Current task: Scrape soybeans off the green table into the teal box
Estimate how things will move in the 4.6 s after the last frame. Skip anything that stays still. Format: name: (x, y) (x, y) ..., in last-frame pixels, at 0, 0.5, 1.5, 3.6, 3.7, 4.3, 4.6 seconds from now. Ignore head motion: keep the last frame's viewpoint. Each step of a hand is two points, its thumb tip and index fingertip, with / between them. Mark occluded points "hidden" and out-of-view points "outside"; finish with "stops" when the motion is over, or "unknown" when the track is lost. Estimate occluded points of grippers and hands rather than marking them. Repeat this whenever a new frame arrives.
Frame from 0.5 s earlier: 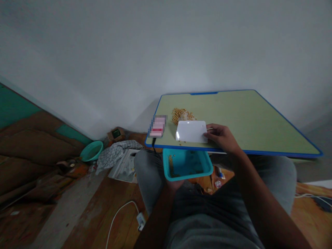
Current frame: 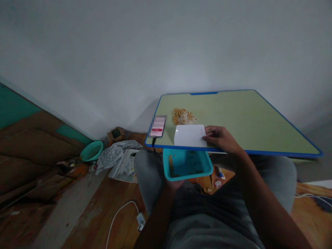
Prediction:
white plastic scraper: (190, 136) (196, 123) stops
right hand: (201, 139)/(201, 136) (205, 130)/(207, 125) (204, 130)/(206, 125) (205, 129)/(207, 125) stops

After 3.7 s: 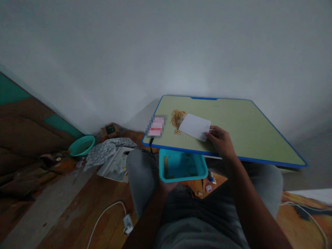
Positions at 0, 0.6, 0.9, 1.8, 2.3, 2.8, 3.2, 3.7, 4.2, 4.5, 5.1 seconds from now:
left hand: (164, 160)/(175, 157) (164, 159)/(177, 154) (166, 158)/(178, 154) (166, 162)/(181, 157) (166, 160)/(184, 155) (165, 162)/(180, 156) (166, 158)/(178, 155) (163, 157)/(172, 153) (163, 157)/(174, 153) (162, 158)/(175, 156) (166, 157)/(178, 153)

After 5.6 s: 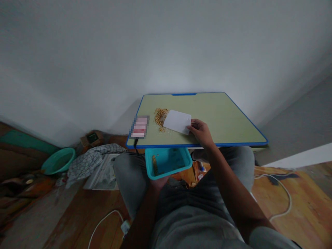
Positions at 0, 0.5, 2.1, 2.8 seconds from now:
teal rectangular plastic box: (168, 163) (168, 162) hidden (180, 162)

